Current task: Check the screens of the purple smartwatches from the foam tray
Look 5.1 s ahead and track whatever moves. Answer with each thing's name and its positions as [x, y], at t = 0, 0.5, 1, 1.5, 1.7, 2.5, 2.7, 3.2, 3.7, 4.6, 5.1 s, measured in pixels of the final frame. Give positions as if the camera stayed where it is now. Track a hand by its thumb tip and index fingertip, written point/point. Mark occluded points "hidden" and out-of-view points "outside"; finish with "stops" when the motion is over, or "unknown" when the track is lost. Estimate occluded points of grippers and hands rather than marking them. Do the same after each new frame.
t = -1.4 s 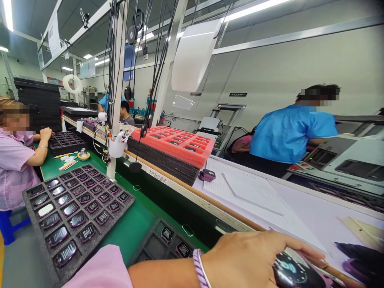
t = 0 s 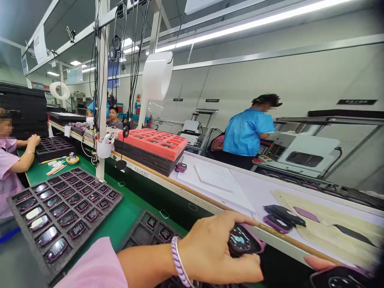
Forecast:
purple smartwatch: [244, 241] [247, 239] [236, 230] [225, 216] [226, 214] [227, 214] [230, 217] [228, 215] [229, 216] hidden hidden
purple smartwatch: hidden hidden hidden [263, 235] [260, 234] [271, 239] [272, 240] [270, 240] [273, 240] [304, 253] [272, 234]
left hand: [263, 269]/[256, 220] [264, 264]/[266, 228] [248, 247]/[248, 217] [236, 225]/[236, 204] [239, 223]/[236, 204] [241, 225]/[239, 204] [242, 229]/[240, 207] [246, 229]/[239, 206] [247, 230]/[240, 207] unknown

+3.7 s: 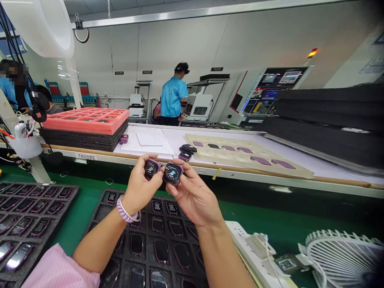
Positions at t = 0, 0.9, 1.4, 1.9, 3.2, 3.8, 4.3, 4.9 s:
purple smartwatch: [151, 168] hidden hidden hidden [162, 168] stops
purple smartwatch: [172, 173] [183, 173] [177, 167] [180, 166] [180, 171] stops
right hand: [180, 174]/[174, 162] [195, 181]/[177, 162] [179, 164]/[180, 159] [188, 162]/[180, 158] [178, 175]/[177, 160] [178, 173]/[180, 161] [180, 169]/[180, 162] [179, 173]/[178, 162]

